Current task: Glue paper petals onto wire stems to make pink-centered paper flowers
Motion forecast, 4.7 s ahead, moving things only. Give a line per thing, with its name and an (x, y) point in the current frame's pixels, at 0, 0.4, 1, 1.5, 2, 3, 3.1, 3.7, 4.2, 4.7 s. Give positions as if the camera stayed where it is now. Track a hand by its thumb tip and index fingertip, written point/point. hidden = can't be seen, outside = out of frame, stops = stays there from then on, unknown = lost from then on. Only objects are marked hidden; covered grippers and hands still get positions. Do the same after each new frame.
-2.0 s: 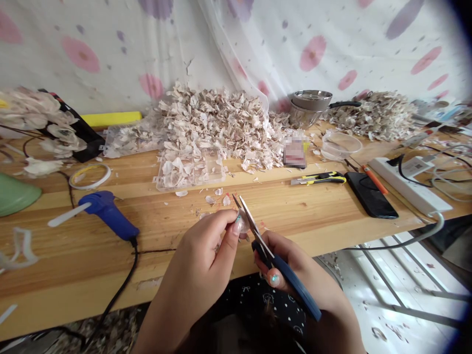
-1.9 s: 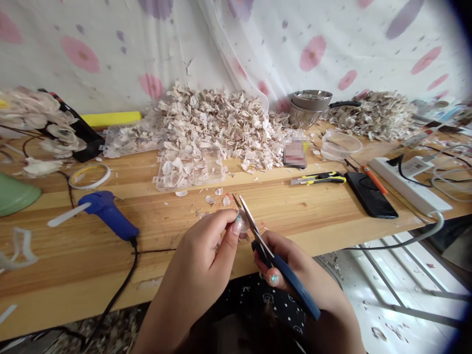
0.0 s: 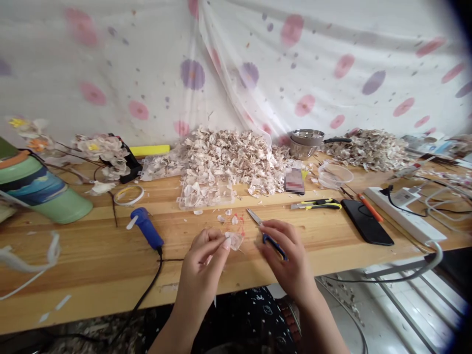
pale paper petal: (235, 240) (232, 286) (247, 278) (257, 253) (247, 255) (225, 224) stops
pink-centered paper flower on a wire stem: (177, 260) (177, 260) (216, 258) (213, 256) (209, 252) (219, 226) stops
left hand: (227, 238)/(233, 250) (225, 276)/(231, 300) (204, 265)/(210, 249) unknown
right hand: (262, 242)/(258, 229) (233, 299)/(233, 283) (252, 283)/(252, 281) (267, 258)/(266, 259) (256, 257)/(256, 258) (232, 221)/(234, 235) (230, 219)/(232, 233) (224, 220)/(226, 230) (227, 219)/(230, 227) (228, 222)/(229, 230)

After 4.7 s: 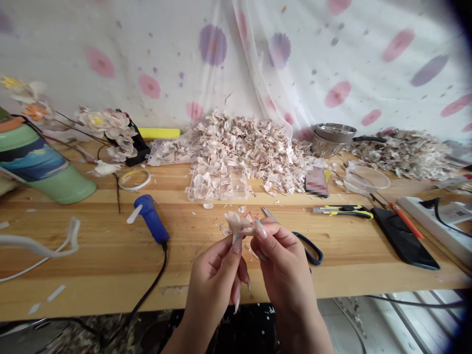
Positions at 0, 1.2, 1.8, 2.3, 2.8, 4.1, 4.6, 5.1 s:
pale paper petal: (248, 229) (248, 234) (258, 261) (260, 254) (258, 253) (288, 251) (279, 248) (240, 227)
pink-centered paper flower on a wire stem: (237, 229) (236, 231) (242, 242) (240, 237) (240, 234) hidden hidden (226, 227)
left hand: (245, 240)/(243, 266) (239, 242)/(250, 247) (241, 258)/(244, 301) (240, 257)/(247, 291) (244, 256)/(250, 285) unknown
right hand: (257, 228)/(256, 237) (257, 232)/(260, 234) (261, 272)/(271, 250) (262, 255)/(264, 250) (264, 253)/(264, 252) (298, 253)/(288, 259) (289, 248)/(280, 252) (243, 230)/(242, 221)

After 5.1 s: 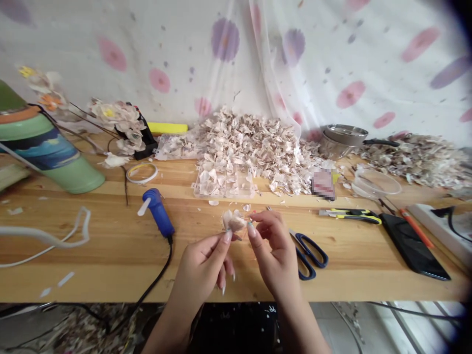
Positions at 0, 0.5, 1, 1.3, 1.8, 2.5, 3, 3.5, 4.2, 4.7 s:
pale paper petal: (247, 225) (243, 225) (236, 232) (229, 232) (195, 238) stops
pink-centered paper flower on a wire stem: (233, 224) (232, 230) (211, 234) (191, 240) (132, 267) (119, 256) (151, 232) stops
blue hot glue gun: (159, 211) (159, 211) (159, 211) (159, 211) (159, 211) (177, 189) (189, 257) (190, 259) stops
left hand: (233, 232)/(234, 253) (237, 241)/(241, 248) (214, 244)/(215, 265) (197, 259)/(204, 266) (131, 296)/(152, 298) (117, 279)/(146, 277) (154, 247)/(168, 252) (158, 245)/(171, 256) stops
right hand: (250, 228)/(249, 220) (248, 225)/(251, 226) (236, 232)/(240, 236) (232, 236)/(232, 233) (184, 237)/(188, 226) (163, 204)/(168, 206) (173, 270)/(180, 275) (177, 269)/(188, 275) stops

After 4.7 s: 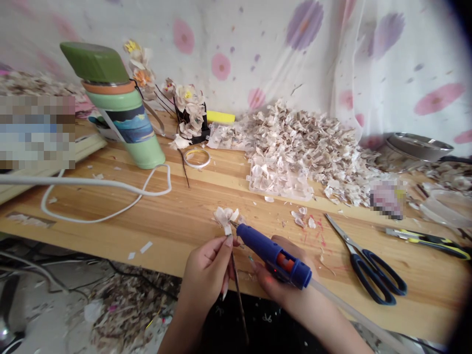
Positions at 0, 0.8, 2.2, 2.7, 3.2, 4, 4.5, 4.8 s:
pale paper petal: (268, 235) (268, 235) hidden (307, 209) outside (325, 202) (325, 203) (325, 206)
pink-centered paper flower on a wire stem: (226, 221) (213, 225) (205, 230) (247, 227) (298, 218) (320, 207) (323, 209) (327, 211)
blue hot glue gun: (274, 256) (288, 192) (219, 189) stops
left hand: (237, 235)/(239, 247) (223, 242)/(224, 251) (214, 249)/(217, 259) (263, 246)/(257, 258) (321, 234)/(303, 249) (344, 224)/(331, 237) (346, 226)/(335, 240) (353, 229)/(342, 243)
right hand: (255, 265)/(268, 271) (261, 197)/(262, 211) (231, 224)/(232, 229) (315, 213)/(314, 214) outside (348, 207)/(339, 206) (337, 209)/(341, 210) (337, 211)/(341, 207)

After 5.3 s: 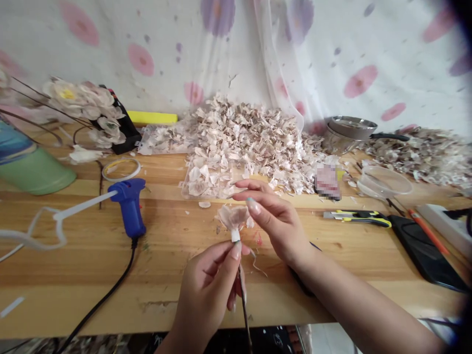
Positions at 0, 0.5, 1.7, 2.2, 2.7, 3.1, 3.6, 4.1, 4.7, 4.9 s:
pink-centered paper flower on a wire stem: (234, 223) (230, 225) hidden hidden (222, 222) (223, 220) (222, 220) (224, 222) stops
left hand: (245, 243)/(246, 254) (237, 248)/(248, 255) unknown
right hand: (247, 206)/(234, 202) (262, 193)/(266, 198) (243, 264)/(218, 246) (243, 308)/(232, 286) (232, 227)/(224, 245) (232, 223)/(224, 238) (232, 227)/(220, 240) (234, 231)/(225, 238) (239, 228)/(232, 245) (239, 229)/(228, 243)

